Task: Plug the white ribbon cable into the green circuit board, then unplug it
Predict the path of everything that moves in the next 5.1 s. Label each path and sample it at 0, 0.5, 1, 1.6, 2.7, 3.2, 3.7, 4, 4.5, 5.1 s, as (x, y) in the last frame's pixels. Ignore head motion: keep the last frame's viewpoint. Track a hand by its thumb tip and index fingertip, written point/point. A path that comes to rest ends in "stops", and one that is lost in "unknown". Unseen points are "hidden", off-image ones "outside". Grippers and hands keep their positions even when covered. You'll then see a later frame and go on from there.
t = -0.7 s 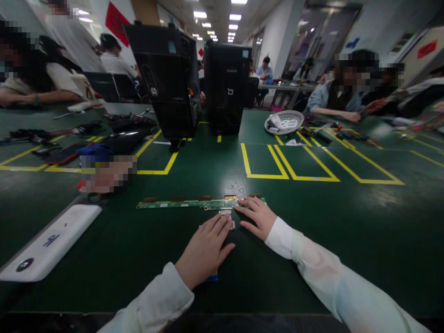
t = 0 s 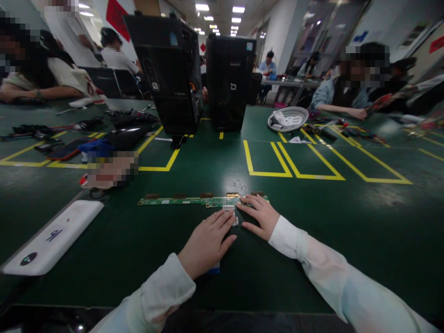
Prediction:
white ribbon cable: (220, 228) (218, 230) (213, 234) (213, 234) (357, 248) (363, 228) (349, 200) (349, 202) (322, 201) (209, 223)
long green circuit board: (204, 201) (204, 201) (204, 201) (203, 200) (351, 216) (373, 211) (377, 200) (371, 194) stops
left hand: (236, 237)/(237, 217) (231, 236)/(235, 216) (175, 250)/(176, 228) (181, 234)/(180, 216) stops
right hand: (242, 224)/(236, 205) (243, 222)/(236, 205) (243, 222)/(237, 205) (233, 232)/(225, 214) (390, 258)/(370, 240) (402, 256)/(381, 249) (368, 214)/(377, 212) (364, 209)/(373, 212) (340, 207)/(337, 200) (231, 223)/(225, 208)

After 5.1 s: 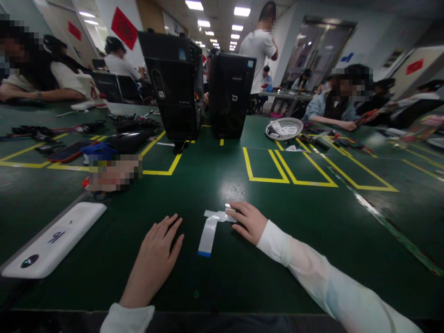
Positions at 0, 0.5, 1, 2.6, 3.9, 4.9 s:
white ribbon cable: (211, 227) (199, 251) (200, 251) (200, 251) (200, 251) (215, 235)
long green circuit board: (361, 200) (361, 200) (361, 200) hidden (205, 204) (206, 203)
left hand: (183, 237)/(182, 219) (183, 236)/(182, 219) (183, 236)/(181, 219) (183, 236)/(182, 219) (183, 236)/(181, 219) (232, 246)/(233, 224)
right hand: (233, 226)/(226, 212) (226, 251)/(215, 231) (314, 190)/(328, 187) unknown

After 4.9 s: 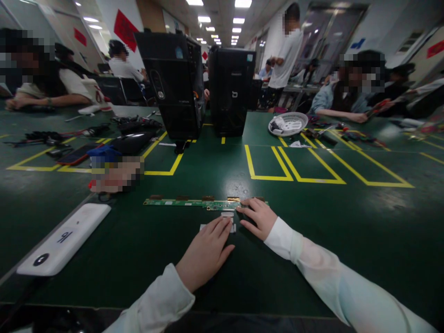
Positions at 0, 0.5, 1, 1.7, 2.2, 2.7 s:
left hand: (233, 246)/(234, 223) (234, 242)/(235, 221) (232, 237)/(236, 219) (217, 239)/(223, 220) (181, 244)/(182, 225) (185, 237)/(184, 219)
right hand: (240, 221)/(236, 210) (241, 223)/(236, 210) (241, 227)/(237, 210) (242, 224)/(236, 209) (239, 229)/(231, 213) (230, 234)/(223, 216)

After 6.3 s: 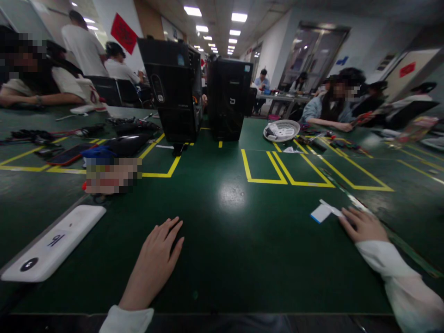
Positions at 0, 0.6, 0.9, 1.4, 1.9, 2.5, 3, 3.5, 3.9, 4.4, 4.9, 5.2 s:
white ribbon cable: (297, 215) (226, 214) (200, 252) stops
long green circuit board: (357, 203) (357, 203) (357, 203) (357, 203) (357, 203) (351, 201) (335, 211) (335, 212) (300, 207) (255, 198) (224, 196) (222, 196)

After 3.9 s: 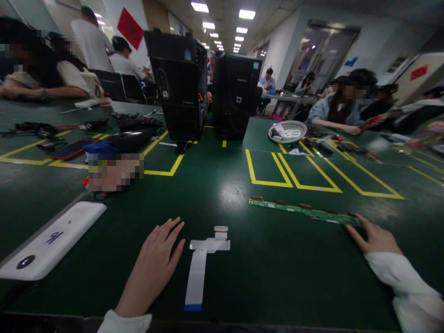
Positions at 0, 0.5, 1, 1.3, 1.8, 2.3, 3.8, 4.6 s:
white ribbon cable: (200, 258) (200, 258) (200, 258) (200, 258) (200, 258) (210, 249) (211, 241) (212, 243)
long green circuit board: (305, 212) (260, 201) (228, 199) (226, 199) (202, 208) (208, 208) stops
right hand: (347, 226)/(354, 216) (306, 223)/(303, 209) (272, 216)/(269, 204) (260, 218)/(254, 205) (240, 230)/(234, 213) (241, 232)/(234, 215) (243, 232)/(235, 215) (231, 242)/(223, 223)

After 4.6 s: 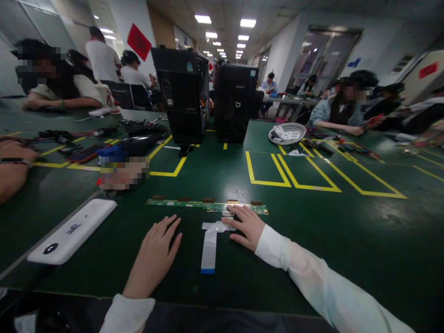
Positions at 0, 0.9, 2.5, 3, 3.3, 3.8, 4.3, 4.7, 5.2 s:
white ribbon cable: (212, 238) (304, 238) hidden hidden (291, 208) (208, 233) (197, 253) stops
long green circuit board: (208, 205) (300, 209) (359, 205) stops
right hand: (229, 237)/(222, 220) (326, 244)/(314, 227) unknown

